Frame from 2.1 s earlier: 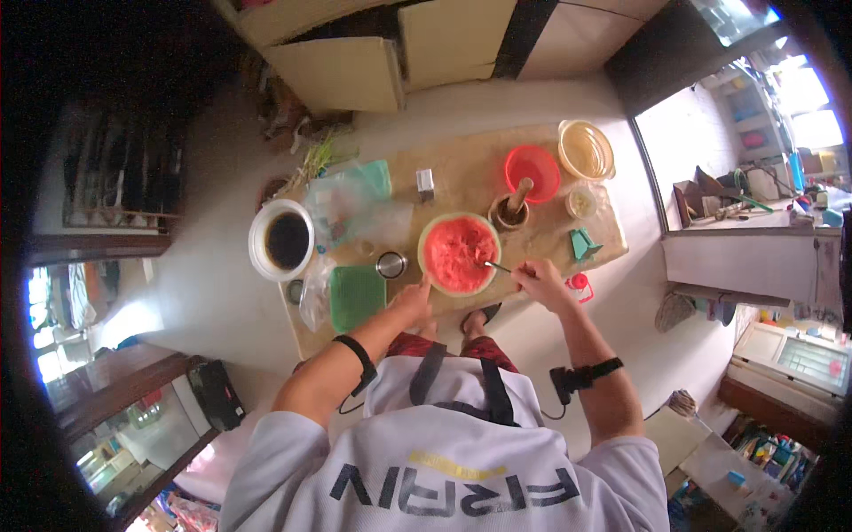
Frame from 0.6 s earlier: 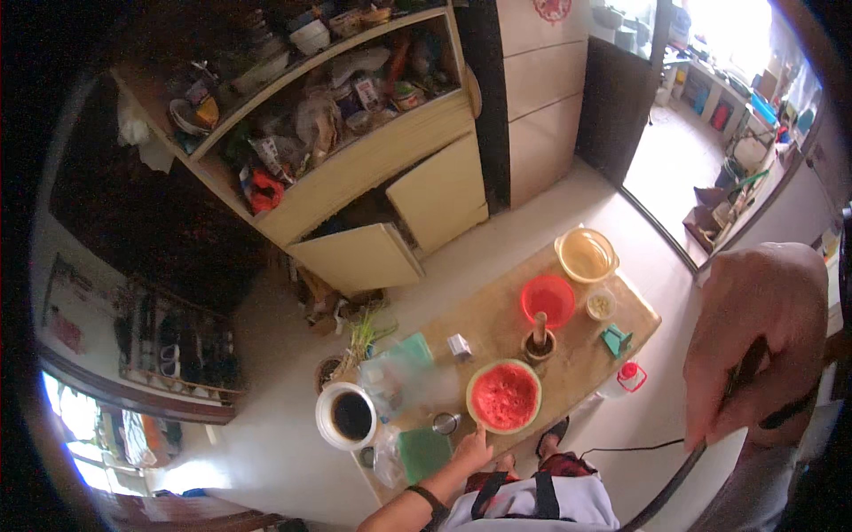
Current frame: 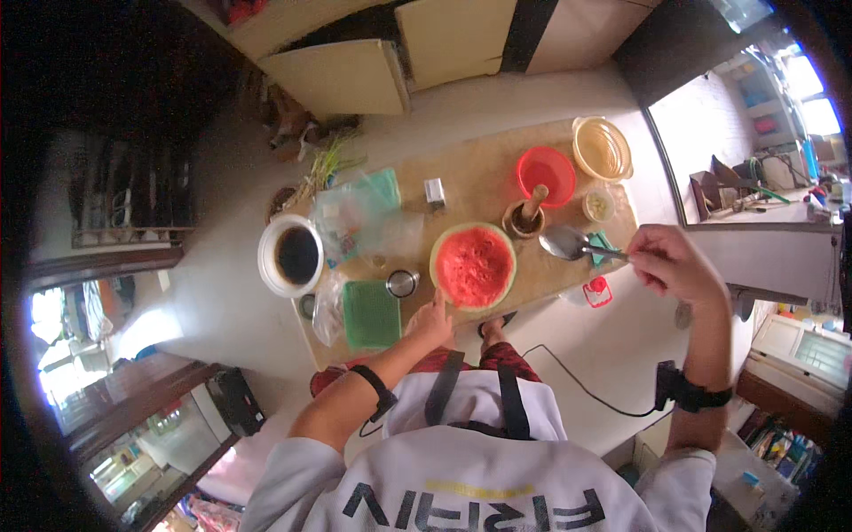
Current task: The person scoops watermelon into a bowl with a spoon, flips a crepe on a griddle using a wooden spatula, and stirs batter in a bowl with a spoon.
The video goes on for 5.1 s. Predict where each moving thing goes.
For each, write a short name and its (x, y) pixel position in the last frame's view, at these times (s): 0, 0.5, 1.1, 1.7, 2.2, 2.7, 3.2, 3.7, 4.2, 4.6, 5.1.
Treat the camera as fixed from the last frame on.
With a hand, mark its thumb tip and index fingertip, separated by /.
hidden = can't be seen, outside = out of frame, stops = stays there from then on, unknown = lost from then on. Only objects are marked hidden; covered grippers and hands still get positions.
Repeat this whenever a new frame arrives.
metal spoon: (586, 247) (514, 294) (531, 279) (515, 288) (504, 305) (490, 305) (485, 303) (485, 305) (489, 306) stops
left hand: (451, 313)/(438, 282) (454, 320)/(451, 303) (483, 334)/(483, 303) (451, 302)/(442, 285) (458, 305)/(446, 295) (456, 306)/(445, 296) (455, 303)/(442, 292) (453, 304)/(441, 292) (454, 304)/(441, 293) (457, 304)/(441, 294) (462, 299)/(444, 296)
right hand: (634, 259)/(637, 263) (538, 298)/(542, 302) (550, 286)/(553, 290) (535, 296)/(532, 292) (516, 315)/(514, 316) (502, 314)/(501, 312) (495, 306)/(491, 305) (501, 310)/(496, 309) stops

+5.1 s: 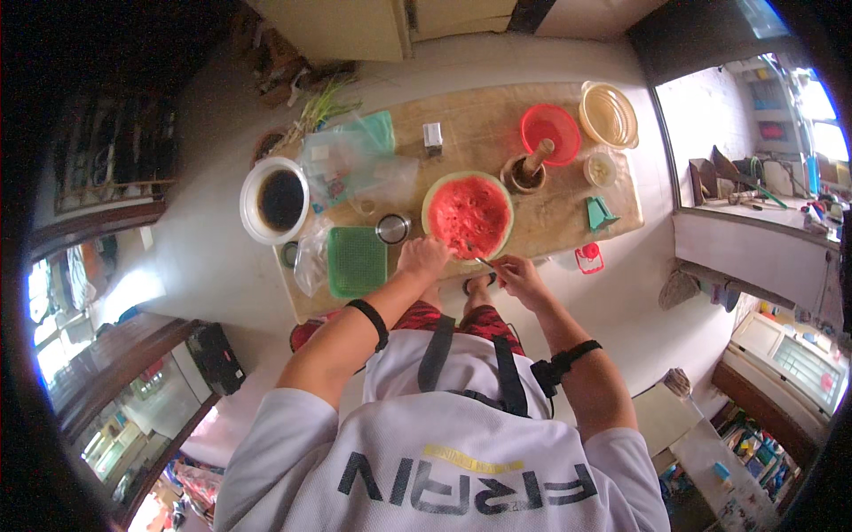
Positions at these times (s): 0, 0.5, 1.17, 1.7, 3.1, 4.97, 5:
metal spoon: (483, 261) (484, 260) (488, 263) (485, 261) (680, 464) (514, 245) (516, 246)
left hand: (454, 250)/(435, 245) (454, 252)/(434, 248) (457, 251)/(433, 247) (454, 250)/(432, 245) (431, 246)/(426, 248) (458, 280)/(462, 268) (464, 281)/(468, 269)
right hand: (497, 262)/(492, 263) (495, 262)/(489, 261) (500, 266)/(492, 263) (498, 261)/(493, 263) (737, 429)/(710, 419) (529, 256)/(533, 255) (530, 257)/(534, 257)

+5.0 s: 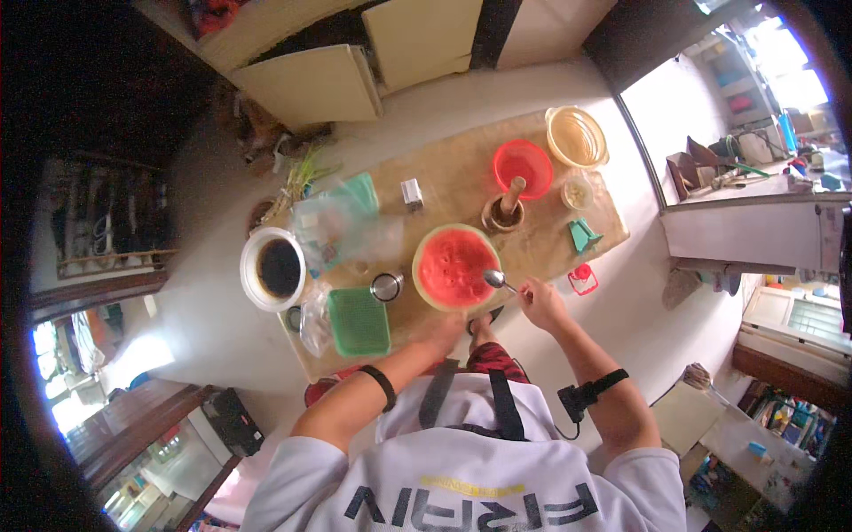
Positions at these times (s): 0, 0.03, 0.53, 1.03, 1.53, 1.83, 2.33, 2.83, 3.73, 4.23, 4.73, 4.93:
metal spoon: (505, 283) (507, 284) (507, 277) (501, 281) (492, 284) (491, 285) (487, 291) (487, 299) hidden hidden (522, 238) (487, 264)
left hand: (457, 325)/(459, 312) (463, 325)/(465, 312) (442, 318)/(441, 312) (435, 304)/(432, 302) (437, 305)/(433, 303) (437, 306)/(434, 304) (436, 306)/(432, 302) (437, 306)/(433, 300) (437, 311)/(431, 303) (431, 311)/(427, 305) (430, 303)/(425, 300) (426, 305)/(411, 295)
right hand: (520, 291)/(524, 290) (521, 292)/(525, 290) (523, 290)/(524, 285) (515, 293)/(517, 293) (509, 298)/(511, 300) (506, 298)/(508, 298) (503, 296)/(501, 296) (500, 299)/(497, 302) (712, 494)/(682, 501) (728, 490)/(699, 512) (537, 254)/(539, 250) (497, 268)/(500, 264)

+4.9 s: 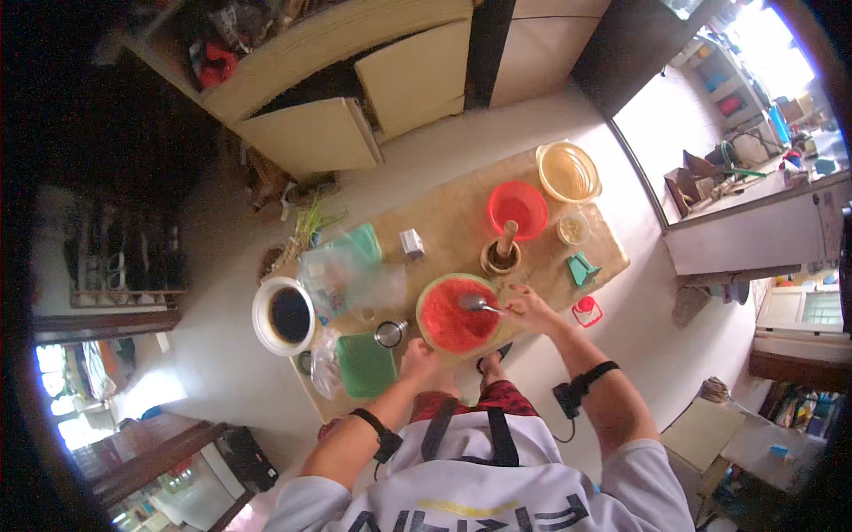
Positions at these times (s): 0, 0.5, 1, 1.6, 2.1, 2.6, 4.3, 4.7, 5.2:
left hand: (432, 348)/(418, 338) (439, 337)/(424, 318) (442, 336)/(423, 322) (435, 389)/(433, 390) (436, 381)/(433, 379) (436, 356)/(427, 344) (443, 387)/(441, 383) (498, 378)/(492, 372) (597, 344)/(592, 336)
right hand: (497, 310)/(500, 306) (485, 308)/(487, 306) (495, 307)/(498, 303) (499, 297)/(493, 290) (528, 302)/(518, 290) (592, 338)/(589, 324) (596, 348)/(597, 337) (647, 355)/(646, 353) (670, 384)/(667, 384)

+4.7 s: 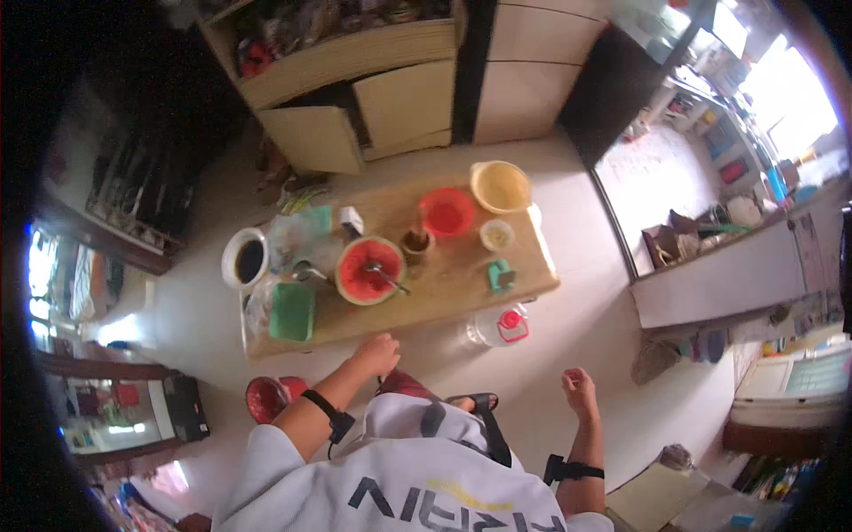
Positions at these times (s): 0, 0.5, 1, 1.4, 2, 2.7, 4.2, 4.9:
left hand: (395, 352)/(393, 348) (503, 345)/(500, 339) (585, 299)/(582, 294) (567, 264)/(561, 263) (602, 197)/(593, 197) (664, 133)/(660, 134) (743, 141)/(745, 142) (814, 176)/(818, 173)
right hand: (565, 374)/(565, 373) (599, 420)/(597, 420) (661, 361)/(658, 363) (677, 267)/(676, 270) (674, 185)/(673, 188) (710, 158)/(708, 161) (777, 172)/(777, 173) (821, 182)/(826, 189)

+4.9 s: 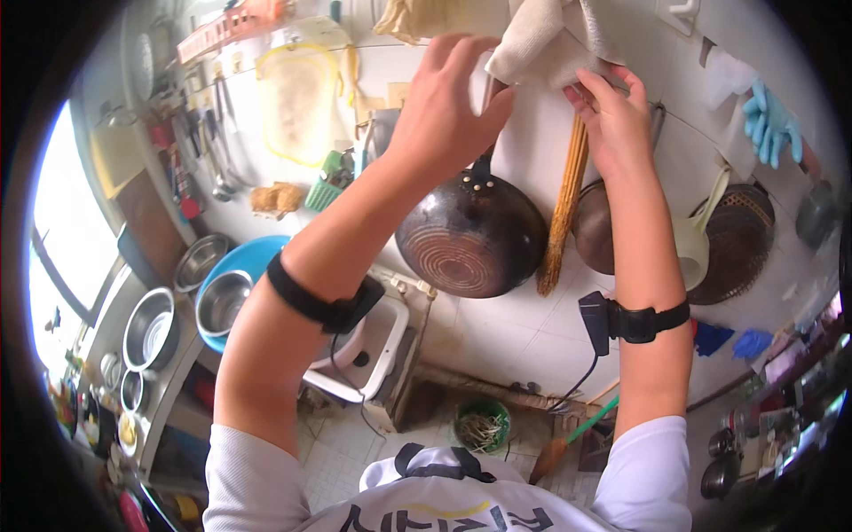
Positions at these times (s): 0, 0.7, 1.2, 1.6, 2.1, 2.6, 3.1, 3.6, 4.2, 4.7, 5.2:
wooden spatula: hidden hidden hidden hidden hidden (113, 462) (113, 462) (113, 462) (113, 462) (119, 462) (96, 457)
left hand: (505, 92)/(495, 47) (579, 54)/(573, 44) (542, 150)/(541, 124) (413, 397)/(400, 398) (246, 527)/(221, 511) outside outside (144, 513)/(141, 514) (159, 514)/(157, 516) (161, 517)/(160, 518) (155, 526)/(153, 529)
right hand: (583, 69)/(604, 62) (603, 37)/(590, 20) (604, 151)/(601, 119) (394, 402)/(379, 376) (280, 467)/(289, 458) (199, 486)/(204, 482) (146, 468)/(150, 466) (128, 455)/(133, 454) (114, 439)/(113, 435) (124, 453)/(118, 448) (106, 450)/(104, 450)

